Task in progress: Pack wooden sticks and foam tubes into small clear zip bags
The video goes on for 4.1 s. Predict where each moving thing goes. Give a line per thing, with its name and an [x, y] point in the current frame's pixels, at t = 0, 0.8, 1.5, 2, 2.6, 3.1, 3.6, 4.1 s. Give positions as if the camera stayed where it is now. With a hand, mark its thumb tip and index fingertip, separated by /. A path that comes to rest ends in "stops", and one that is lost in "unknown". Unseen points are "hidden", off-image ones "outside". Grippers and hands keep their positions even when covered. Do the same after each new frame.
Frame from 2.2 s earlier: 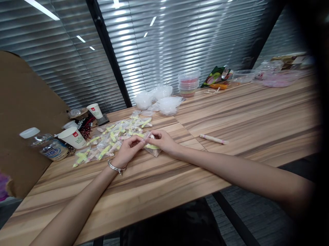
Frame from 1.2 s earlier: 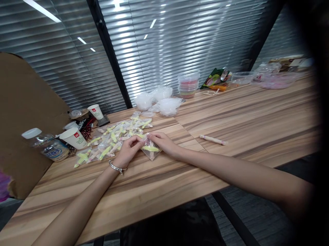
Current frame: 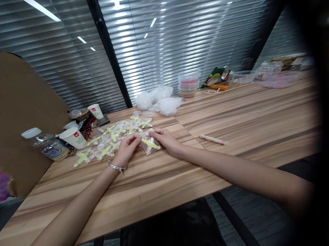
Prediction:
clear zip bag with yellow foam tube: [150, 144] [147, 148] [146, 146] [142, 138] [140, 132] [139, 136] stops
left hand: [142, 138]/[143, 140] [141, 138]/[141, 142] [139, 136]/[139, 141] [136, 133]/[138, 137] [140, 136]/[138, 134] [130, 134]/[122, 133] [129, 133]/[120, 129] [127, 135]/[120, 127]
right hand: [149, 133]/[149, 138] [147, 136]/[150, 141] [148, 133]/[149, 138] [145, 140]/[147, 141] [154, 128]/[152, 131] [185, 129]/[184, 128] [187, 131]/[184, 131] [182, 132]/[180, 132]

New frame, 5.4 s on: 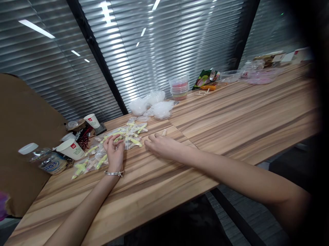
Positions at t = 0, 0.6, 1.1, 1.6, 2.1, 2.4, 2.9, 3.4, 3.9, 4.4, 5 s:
pale wooden stick with pink tip: [164, 133] [165, 133] hidden hidden hidden hidden hidden [135, 150] stops
left hand: [124, 143]/[119, 135] [124, 143]/[121, 135] [126, 143]/[125, 136] [133, 145]/[135, 140] [146, 153]/[145, 139] [145, 157]/[147, 144] [142, 154]/[147, 150] [143, 148]/[148, 146] stops
right hand: [154, 145]/[148, 143] [162, 145]/[156, 143] [152, 144]/[150, 145] [146, 146]/[145, 147] [143, 154]/[138, 154] [144, 157]/[139, 158] [145, 155]/[139, 156] [154, 130]/[146, 125] [162, 127]/[157, 117] stops

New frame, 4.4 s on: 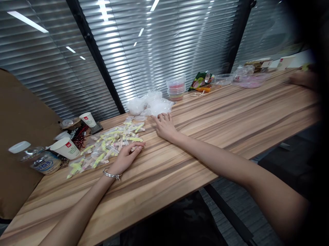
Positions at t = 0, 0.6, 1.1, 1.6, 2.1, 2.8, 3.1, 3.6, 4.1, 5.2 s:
pale wooden stick with pink tip: [134, 149] [134, 149] [134, 149] [134, 149] [134, 149] [134, 149] [126, 145] [121, 146] hidden hidden
small clear zip bag: hidden hidden hidden hidden hidden [153, 108] [141, 115] [137, 136] [129, 134] [141, 143]
right hand: [158, 127]/[153, 115] [159, 126]/[153, 116] [160, 126]/[153, 116] [160, 125]/[157, 115] [160, 125]/[156, 116] [159, 126]/[153, 113] [155, 129]/[142, 122] [149, 140]/[143, 139] [142, 141]/[137, 133] [138, 151]/[133, 132]

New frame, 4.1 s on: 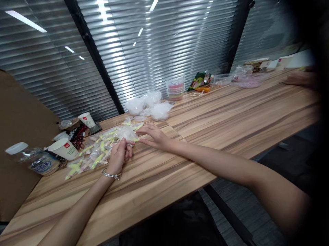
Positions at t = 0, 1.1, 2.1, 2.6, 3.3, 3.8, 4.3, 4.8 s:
small clear zip bag: [128, 134] [140, 144] [135, 141] [138, 144] [140, 144] [141, 144] [147, 139] [148, 138]
left hand: [125, 139]/[134, 144] [135, 144]/[135, 157] [137, 145]/[136, 143] [135, 145]/[138, 143] [142, 152]/[143, 152] [143, 152]/[144, 147] [124, 141]/[127, 136] [130, 153]/[127, 141]
right hand: [141, 141]/[136, 133] [138, 151]/[132, 133] [139, 148]/[127, 144] [137, 151]/[135, 134] [137, 149]/[133, 143] [137, 148]/[134, 148] [145, 128]/[139, 135] [147, 126]/[140, 132]

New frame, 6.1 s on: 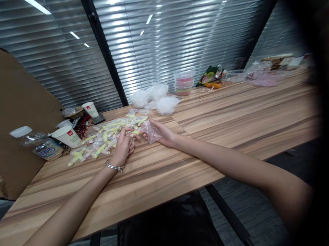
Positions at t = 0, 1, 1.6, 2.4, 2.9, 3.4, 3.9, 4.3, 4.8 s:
pale wooden stick with pink tip: [133, 135] [134, 133] [129, 136] [141, 135] [148, 139] [147, 141] [145, 138] [142, 138] [138, 139]
small clear zip bag: [152, 133] [151, 134] [150, 135] [149, 138] [149, 139] [148, 140] [144, 135] [136, 135] [138, 137]
left hand: [134, 134]/[134, 130] [132, 135]/[130, 132] [134, 133]/[131, 131] [133, 133]/[131, 133] [139, 136]/[140, 139] [140, 138]/[140, 137] [135, 133]/[137, 126] [139, 136]/[139, 132] [137, 137]/[137, 133]
right hand: [151, 120]/[143, 126] [148, 122]/[142, 128] [146, 124]/[141, 128] [144, 127]/[138, 134] [145, 127]/[139, 134] [146, 125]/[138, 135] [144, 132]/[145, 123] [142, 141]/[135, 131] [141, 142]/[137, 136]

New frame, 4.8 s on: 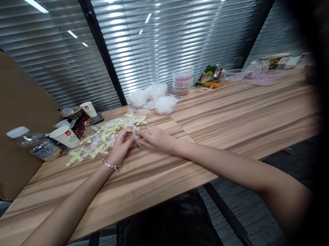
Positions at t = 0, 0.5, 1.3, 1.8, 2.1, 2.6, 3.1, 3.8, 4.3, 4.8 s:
pale wooden stick with pink tip: [137, 139] [136, 141] [135, 144] [135, 144] [136, 142] [137, 140] [130, 141] hidden hidden hidden
small clear zip bag: [136, 137] [138, 134] [136, 142] [136, 142] [137, 140] [139, 138] [131, 139] [124, 136] [125, 136] [130, 138]
short pale stick piece: hidden hidden hidden hidden hidden hidden [155, 120] [147, 128] [147, 127] [143, 134]
left hand: [136, 136]/[135, 133] [137, 135]/[138, 131] [137, 134]/[142, 130] [139, 138]/[142, 131] [139, 137]/[142, 131] [140, 137]/[143, 134] [130, 131]/[136, 130] [137, 137]/[137, 134] [137, 137]/[135, 134] [141, 140]/[140, 135]
right hand: [140, 142]/[135, 136] [141, 137]/[139, 134] [141, 140]/[135, 133] [143, 142]/[144, 139] [143, 144]/[145, 137] [143, 147]/[147, 137] [149, 120]/[150, 123] [145, 132]/[144, 128] [144, 127]/[144, 131] [144, 126]/[149, 136]

